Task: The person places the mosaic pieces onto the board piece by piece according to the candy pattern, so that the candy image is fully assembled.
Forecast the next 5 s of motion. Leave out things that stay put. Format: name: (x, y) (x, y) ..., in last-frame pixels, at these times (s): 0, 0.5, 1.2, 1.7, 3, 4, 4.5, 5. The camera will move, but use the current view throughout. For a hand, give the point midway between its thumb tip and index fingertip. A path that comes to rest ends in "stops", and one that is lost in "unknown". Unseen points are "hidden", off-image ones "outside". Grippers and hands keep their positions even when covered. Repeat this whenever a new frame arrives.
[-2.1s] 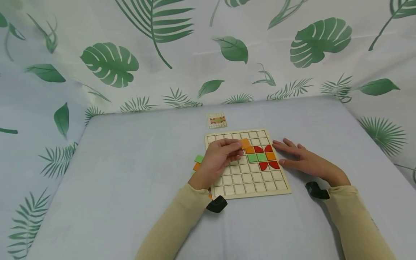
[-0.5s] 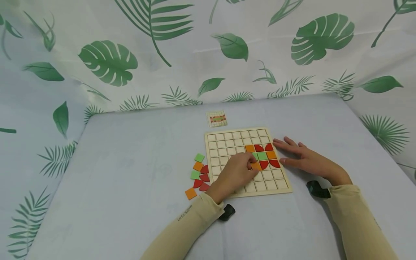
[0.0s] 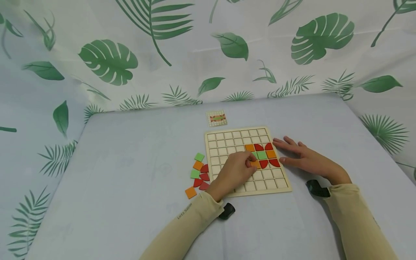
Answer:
orange square tile: (198, 165) (198, 165) (198, 165) (198, 165) (189, 154) (195, 142) (216, 137) (235, 145)
left hand: (263, 164) (262, 165) (229, 141) (210, 153) (196, 152) (201, 141) (222, 136) (241, 144)

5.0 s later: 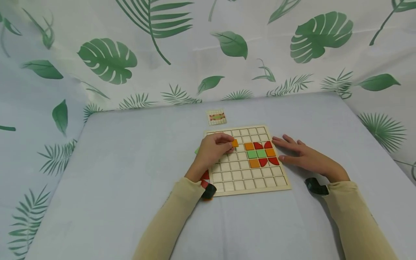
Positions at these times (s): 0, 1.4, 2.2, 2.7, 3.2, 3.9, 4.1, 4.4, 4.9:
green square tile: (199, 153) (199, 153) (199, 153) (199, 153) (199, 153) (194, 146) (192, 142) (195, 134) (205, 127)
left hand: (240, 143) (248, 146) (247, 147) (231, 134) (210, 145) (204, 147) (202, 143) (201, 131) (210, 126)

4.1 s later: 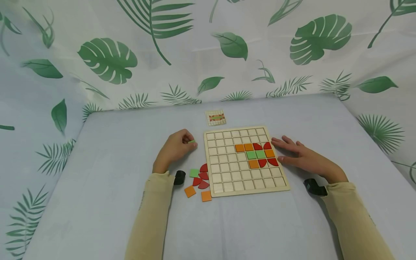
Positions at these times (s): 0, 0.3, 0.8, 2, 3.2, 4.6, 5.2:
green square tile: (192, 142) (196, 135) (205, 128) (242, 155) stops
left hand: (202, 143) (201, 132) (210, 126) (246, 153) (247, 153) (236, 129) (209, 160)

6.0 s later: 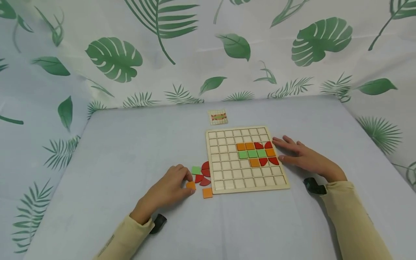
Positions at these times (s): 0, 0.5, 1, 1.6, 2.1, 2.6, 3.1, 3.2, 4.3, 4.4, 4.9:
orange square tile: (190, 186) (192, 176) (204, 144) (226, 132) (234, 140) (242, 152) (245, 161) stops
left hand: (199, 187) (200, 173) (211, 143) (231, 132) (239, 139) (247, 151) (249, 160) (249, 160) (250, 163) (250, 163) (244, 151)

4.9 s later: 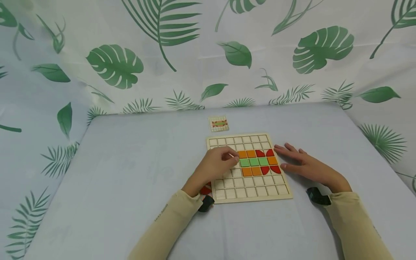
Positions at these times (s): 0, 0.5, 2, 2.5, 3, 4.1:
red quarter-circle tile: hidden hidden (201, 157) (204, 157) (204, 156) (213, 146)
red quarter-circle tile: (207, 181) (207, 181) (201, 165) hidden hidden (198, 162)
left hand: (245, 158) (215, 164) (209, 158) (211, 158) (213, 156) (220, 145)

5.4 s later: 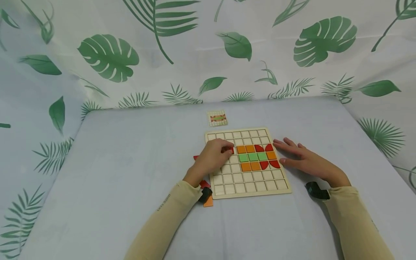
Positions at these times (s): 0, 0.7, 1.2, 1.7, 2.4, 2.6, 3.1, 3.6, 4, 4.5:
green square tile: (195, 174) (195, 174) (195, 174) (195, 174) (195, 174) (195, 174) (195, 174) (194, 174) (191, 163) (187, 152)
left hand: (240, 149) (240, 150) (241, 150) (239, 149) (239, 148) (233, 139) (211, 141) (204, 156) (199, 160) (196, 154)

